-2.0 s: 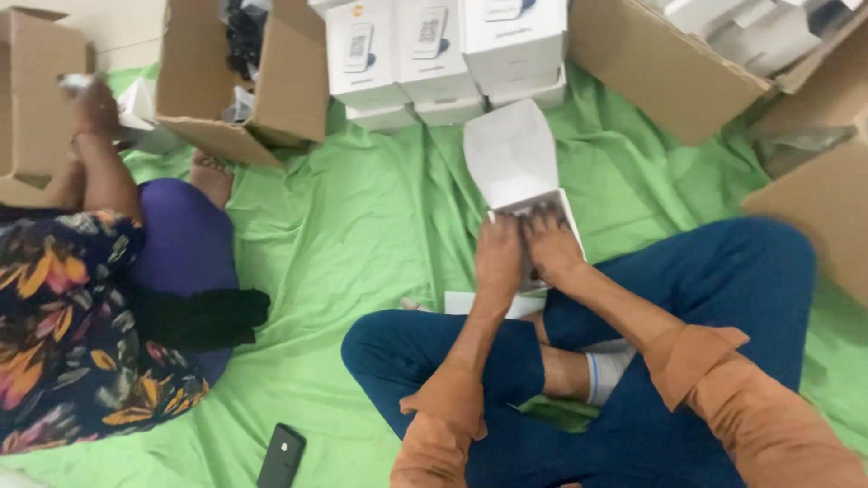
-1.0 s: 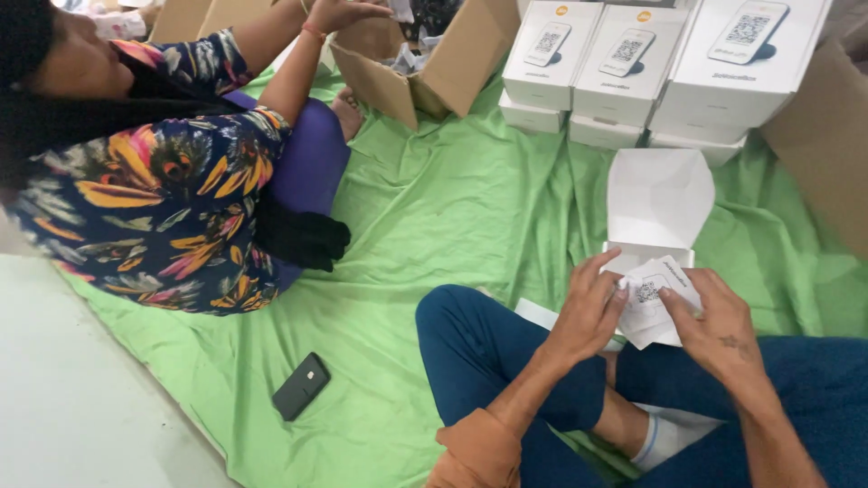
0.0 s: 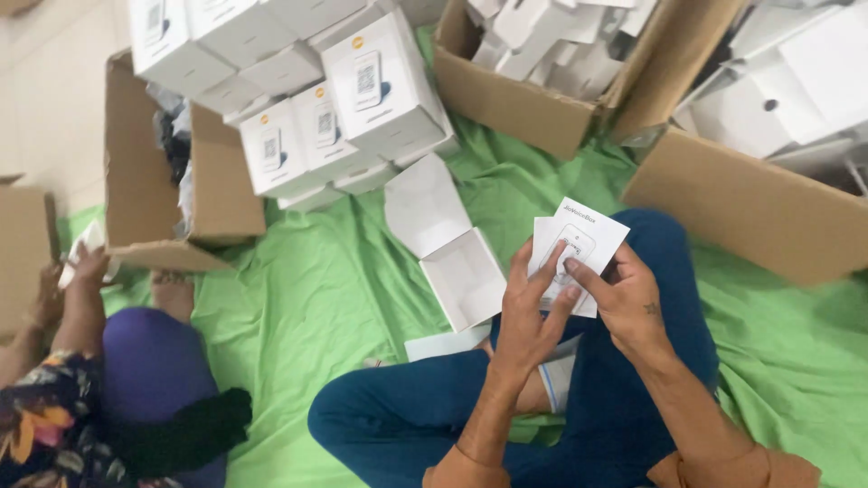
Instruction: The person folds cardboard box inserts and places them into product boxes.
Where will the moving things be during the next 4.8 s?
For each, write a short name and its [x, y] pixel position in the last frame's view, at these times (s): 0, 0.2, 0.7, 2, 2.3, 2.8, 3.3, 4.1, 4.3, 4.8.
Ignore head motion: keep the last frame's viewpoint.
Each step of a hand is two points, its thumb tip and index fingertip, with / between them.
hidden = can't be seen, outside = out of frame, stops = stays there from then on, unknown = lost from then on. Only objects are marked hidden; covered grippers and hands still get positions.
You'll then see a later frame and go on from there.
white product box: [458, 271] [458, 271] [458, 271] [452, 272] [459, 267] [446, 263] [442, 258] [460, 257] [457, 267] [281, 112]
bunch of white paper leaflets: [576, 253] [698, 252] outside hidden hidden hidden hidden hidden hidden hidden
left hand: [571, 284]/[564, 240] [672, 240]/[679, 210] outside [412, 270]/[402, 248] [440, 273]/[417, 241] [407, 292]/[401, 270] [414, 282]/[396, 263] [431, 284]/[404, 259] [423, 295]/[411, 271] [275, 175]/[240, 158]
right hand: [570, 266]/[576, 239] [684, 262]/[693, 238] outside [473, 240]/[459, 221] [497, 260]/[465, 226] [492, 286]/[463, 226] [471, 259]/[455, 209] [484, 265]/[489, 209] [464, 283]/[467, 221] [322, 147]/[296, 79]

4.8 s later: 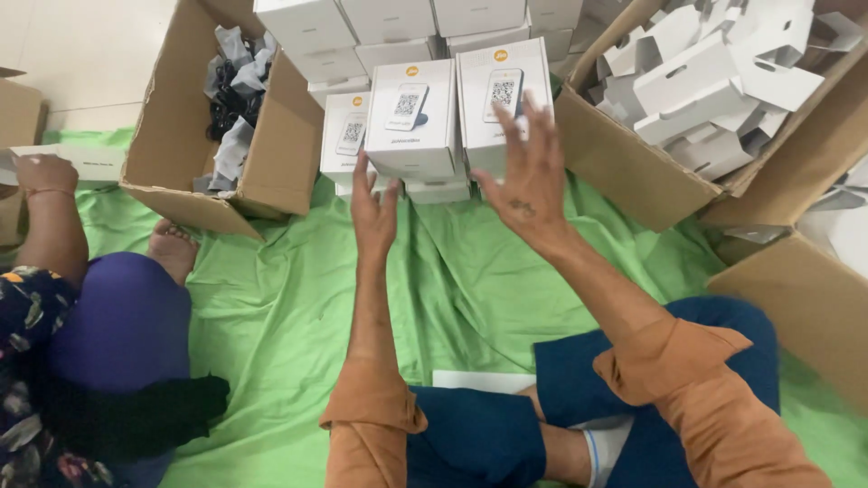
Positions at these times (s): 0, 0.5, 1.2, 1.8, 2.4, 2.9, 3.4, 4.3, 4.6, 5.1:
white product box: [411, 119] [432, 129] stops
white product box: [75, 164] [75, 164] [75, 164] [75, 164] [75, 164] [75, 164] [421, 294] [551, 384] [547, 402] [532, 378]
left hand: [392, 182]/[360, 152] [410, 214]/[377, 183] [512, 364]/[509, 346] [507, 362]/[503, 344] [509, 363]/[503, 346] [479, 335]/[473, 323] [361, 291]/[371, 293] [521, 402]/[517, 378] [450, 342]/[483, 315] [518, 394]/[498, 355]
right hand: [473, 175]/[501, 104] [545, 177]/[571, 115] [555, 355]/[565, 346] [547, 358]/[563, 351] [548, 359]/[562, 351] [548, 358]/[560, 348] [439, 309]/[455, 277] [546, 338]/[539, 287] [536, 372]/[517, 307] [541, 403]/[532, 353]

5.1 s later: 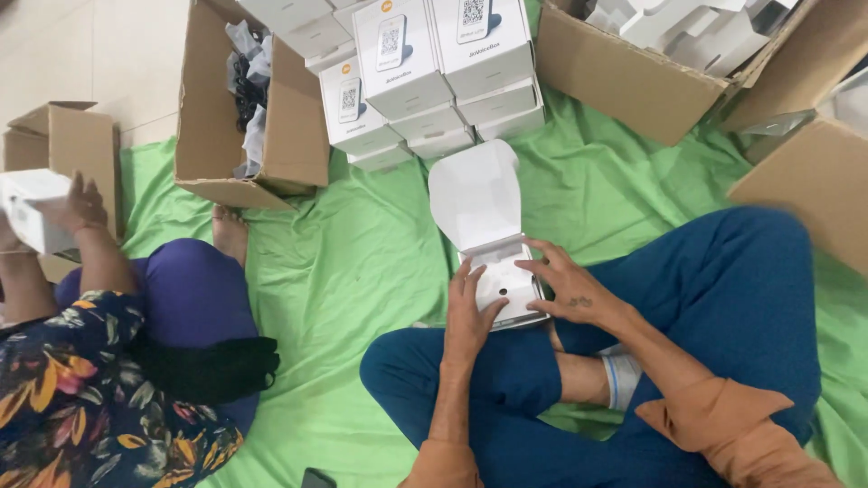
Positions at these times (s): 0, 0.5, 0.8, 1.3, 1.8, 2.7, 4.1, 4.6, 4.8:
white cardboard insert with a hole: [505, 287] [499, 286] [505, 293] [673, 228] outside hidden hidden hidden hidden
small folded white cardboard insert: hidden hidden [498, 255] [498, 255] [498, 255] [489, 290] hidden hidden hidden
left hand: [510, 304]/[487, 270] [478, 298]/[470, 291] [478, 321]/[469, 319] [608, 259]/[599, 250] outside [489, 311]/[491, 281] [501, 288]/[496, 267] [493, 284]/[484, 257] [493, 285]/[484, 254]
right hand: [532, 310]/[518, 264] [532, 310]/[520, 276] [541, 318]/[526, 268] [671, 280]/[727, 220] outside [512, 294]/[497, 278] [516, 283]/[508, 275] [516, 292]/[488, 252] [507, 285]/[492, 249]

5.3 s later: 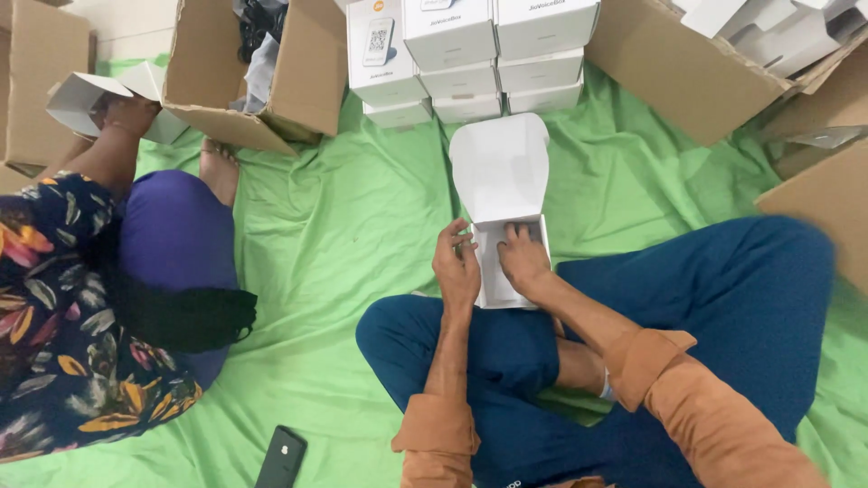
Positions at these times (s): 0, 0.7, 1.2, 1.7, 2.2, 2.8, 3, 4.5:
white product box: [511, 258] [511, 258] [511, 258] [511, 258] [511, 258] [511, 258] [511, 258] [545, 238]
small white paper slip: hidden [622, 235] [612, 236] [639, 247] hidden hidden hidden hidden
bunch of white paper leaflets: [502, 271] [530, 252] [534, 254] [612, 272] outside outside hidden hidden
left hand: [464, 241]/[461, 221] [550, 267]/[507, 234] [548, 260]/[521, 250] [584, 259]/[568, 249] outside outside [598, 233]/[602, 220] [490, 242]/[496, 226]
right hand: [506, 256]/[507, 253] [618, 246]/[624, 239] [612, 245]/[620, 239] [644, 258]/[642, 232] outside outside outside [598, 244]/[586, 199]

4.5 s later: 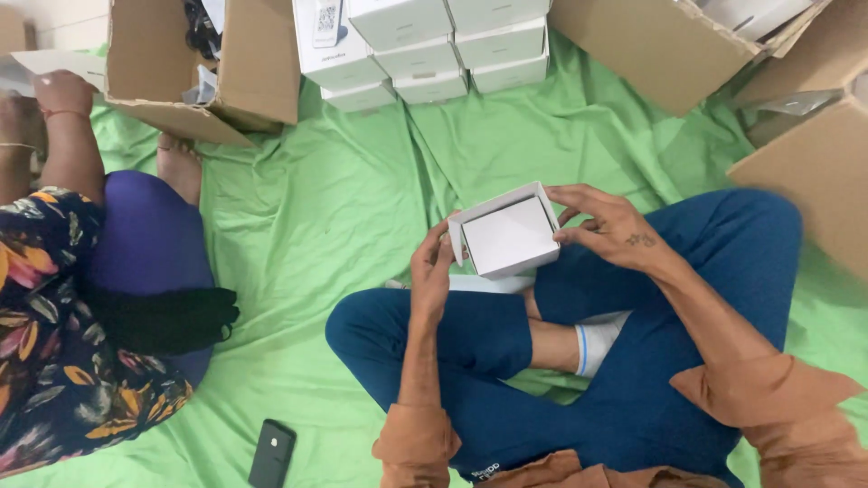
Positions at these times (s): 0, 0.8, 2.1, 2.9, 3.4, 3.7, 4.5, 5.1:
white product box: [506, 233] [510, 242] [440, 220] [307, 11] stops
white product box: [61, 70] [61, 70] [61, 70] [61, 70] [61, 70] [210, 191] [569, 192] [551, 205]
left hand: [450, 240]/[456, 222] [464, 245]/[467, 221] [424, 264]/[400, 228] [413, 214]/[396, 187] [276, 229]/[275, 239] [253, 225]/[271, 218] [532, 231]/[530, 222] [517, 260]/[518, 248]
right hand: [560, 239]/[545, 191] [557, 252]/[541, 196] [459, 259]/[457, 184] [471, 275]/[476, 232] [393, 242]/[408, 201] [312, 219]/[324, 169] [587, 188]/[616, 162] [587, 180]/[606, 154]

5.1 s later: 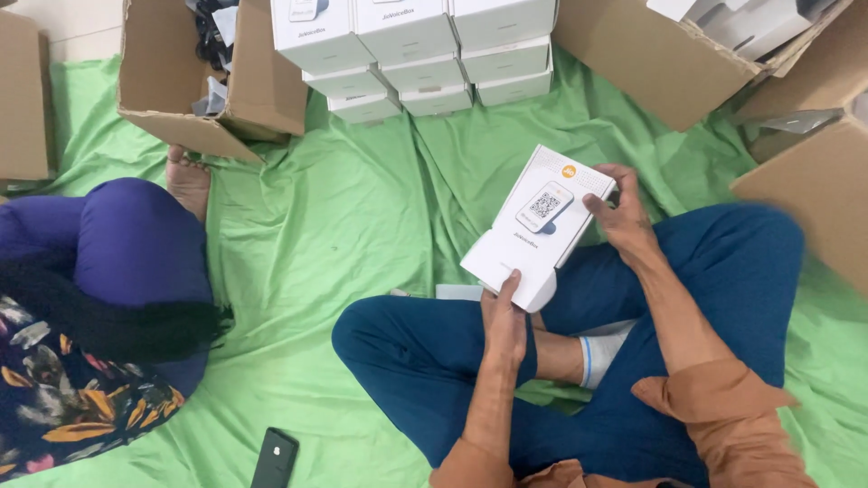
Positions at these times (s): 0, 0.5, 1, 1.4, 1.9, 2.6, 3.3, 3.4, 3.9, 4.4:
white product box: [542, 221] [495, 245] [504, 242] [509, 227] [520, 223] stops
white cardboard insert with a hole: hidden hidden hidden [508, 237] [513, 234] [600, 318] outside outside hidden hidden
left hand: [513, 273]/[515, 262] [499, 285]/[502, 264] [515, 279]/[509, 256] [464, 212]/[463, 182] [484, 249]/[476, 215] [559, 246]/[569, 266] outside outside [545, 184]/[542, 164] [533, 226]/[538, 201]
right hand: [582, 196]/[601, 170] [548, 268]/[546, 192] [527, 282]/[539, 203] [538, 275]/[549, 196] [539, 237]/[532, 197] [631, 332]/[603, 290] outside outside outside [563, 250]/[568, 198]

